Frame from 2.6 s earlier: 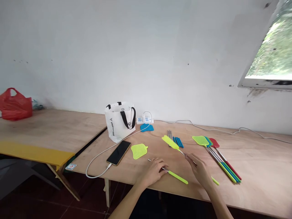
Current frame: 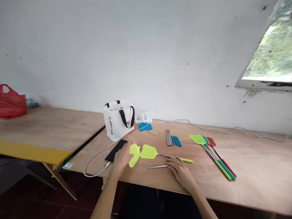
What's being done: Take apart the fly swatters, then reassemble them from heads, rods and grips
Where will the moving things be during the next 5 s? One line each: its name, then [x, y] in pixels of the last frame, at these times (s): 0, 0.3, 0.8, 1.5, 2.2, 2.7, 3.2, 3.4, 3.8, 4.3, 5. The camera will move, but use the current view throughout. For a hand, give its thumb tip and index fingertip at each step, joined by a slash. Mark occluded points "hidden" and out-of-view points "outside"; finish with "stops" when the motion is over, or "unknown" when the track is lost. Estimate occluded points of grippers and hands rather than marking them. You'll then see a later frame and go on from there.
lime green swatter head: [135, 155] [142, 144] [148, 147] [154, 152] [157, 155] [158, 156] [159, 157] [160, 157] [159, 156] [159, 159] [158, 156]
telescopic rod with lime green grip: [166, 166] [174, 159] [182, 164] [190, 171] [190, 171] [190, 172] [191, 171] [192, 172] [189, 171] [189, 168] [190, 170]
left hand: [132, 155]/[133, 146] [142, 145]/[141, 144] [149, 144]/[148, 142] [155, 148]/[154, 148] [157, 150]/[157, 150] [159, 152]/[158, 152] [161, 153]/[159, 153] [161, 153]/[159, 153] [161, 155]/[159, 153] [163, 160]/[161, 160] [162, 154]/[160, 155]
right hand: [171, 166]/[165, 163] [179, 164]/[169, 157] [177, 163]/[172, 159] [176, 164]/[168, 159] [177, 167]/[166, 158] [174, 165]/[166, 159] [172, 163]/[168, 159] [173, 164]/[168, 159] [172, 164]/[166, 160] [173, 164]/[171, 169] [173, 164]/[170, 167]

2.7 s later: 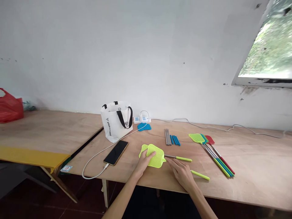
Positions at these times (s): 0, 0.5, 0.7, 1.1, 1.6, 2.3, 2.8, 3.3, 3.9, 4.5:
lime green swatter head: [156, 156] [158, 157] [158, 157] [157, 155] [157, 159] [156, 156] [149, 157] [148, 161] [148, 158] [148, 158]
telescopic rod with lime green grip: [188, 170] [190, 170] [190, 171] [187, 169] [187, 166] [188, 169] [180, 172] [175, 163] [174, 161] [173, 160]
left hand: [157, 152]/[156, 152] [159, 152]/[158, 153] [159, 153]/[158, 153] [159, 155]/[157, 153] [161, 160]/[159, 160] [160, 153]/[158, 155] [153, 156]/[151, 153] [149, 158]/[147, 149] [148, 155]/[149, 149] [147, 154]/[148, 148]
right hand: [173, 165]/[164, 158] [171, 163]/[166, 159] [171, 163]/[166, 159] [170, 164]/[164, 159] [172, 164]/[169, 169] [172, 164]/[169, 166] [167, 166]/[165, 166] [172, 163]/[170, 161] [175, 162]/[173, 155] [182, 162]/[183, 154]

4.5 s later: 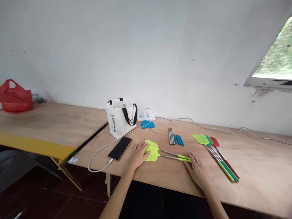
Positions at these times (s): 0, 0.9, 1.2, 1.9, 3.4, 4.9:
left hand: [150, 152]/[151, 146] [149, 152]/[150, 146] [149, 152]/[149, 146] [147, 152]/[149, 145] [148, 150]/[150, 146] [154, 151]/[157, 148]
right hand: [185, 162]/[186, 154] [185, 161]/[187, 157] [187, 161]/[188, 161] [186, 163]/[187, 164] [186, 161]/[185, 161] [187, 161]/[184, 159]

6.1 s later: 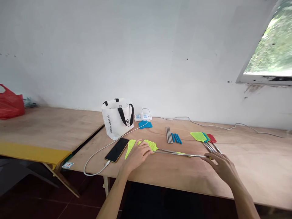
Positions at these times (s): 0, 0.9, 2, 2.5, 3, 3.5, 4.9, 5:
lime green swatter head: [131, 149] [138, 157] [127, 151] [126, 151] [119, 150] [130, 154] [125, 151] [126, 149]
telescopic rod with lime green grip: [187, 155] [173, 162] [183, 157] [190, 157] [187, 156] [181, 158] [187, 158] [188, 157]
left hand: [153, 151]/[152, 156] [165, 161]/[161, 167] [153, 155]/[151, 160] [152, 155]/[150, 159] [148, 153]/[145, 157] [158, 155]/[154, 160] [151, 154]/[147, 157] [153, 154]/[147, 157]
right hand: [204, 159]/[205, 158] [173, 163]/[173, 165] [197, 160]/[196, 160] [214, 160]/[218, 161] [208, 159]/[212, 161] [192, 158]/[198, 163] [201, 160]/[205, 165] [202, 161]/[206, 164]

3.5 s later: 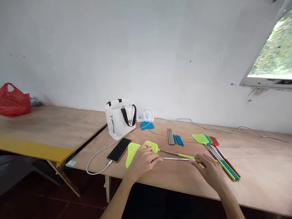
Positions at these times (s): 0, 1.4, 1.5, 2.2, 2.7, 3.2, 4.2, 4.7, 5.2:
lime green fly swatter: [163, 151] [163, 151] [163, 151] [163, 151] [163, 151] [163, 151] [161, 157] [163, 160] [170, 155]
lime green swatter head: [132, 154] [128, 151] [129, 149] [137, 159] [137, 157] [141, 160] hidden hidden [145, 154]
telescopic rod with lime green grip: [183, 159] [188, 160] [190, 159] [179, 162] [173, 163] [170, 164] [172, 162] stops
left hand: [160, 156]/[156, 161] [153, 155]/[148, 157] [154, 155]/[149, 157] [169, 163]/[159, 167] [164, 164]/[159, 167] [158, 164]/[157, 165] [163, 157]/[161, 160] [167, 162]/[163, 166] [151, 153]/[150, 158]
right hand: [194, 160]/[200, 165] [203, 163]/[207, 167] [204, 163]/[208, 167] [179, 163]/[182, 167] [180, 161]/[174, 159] [182, 159]/[180, 157] [183, 159]/[179, 160] [172, 164]/[172, 167] [214, 162]/[210, 160]

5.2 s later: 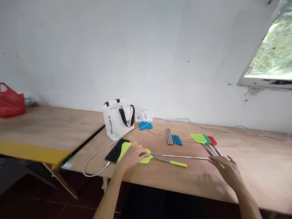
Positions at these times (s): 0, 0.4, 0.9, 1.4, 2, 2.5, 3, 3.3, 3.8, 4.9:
lime green fly swatter: [169, 156] [164, 158] [161, 166] [170, 158] [171, 156] [161, 166] [172, 158] [181, 161] [168, 160] [166, 157]
left hand: [150, 154]/[149, 159] [154, 156]/[151, 162] [166, 168]/[160, 173] [146, 154]/[145, 158] [147, 152]/[145, 158] [165, 168]/[158, 173] [150, 155]/[149, 159] [152, 155]/[151, 159] [165, 160]/[161, 164] [150, 155]/[149, 158]
right hand: [213, 162]/[209, 160] [195, 162]/[193, 163] [171, 167]/[166, 169] [212, 160]/[204, 162] [208, 160]/[212, 165] [168, 165]/[170, 172] [202, 162]/[205, 167] [221, 168]/[222, 171] [193, 162]/[198, 170] [195, 157]/[195, 154]

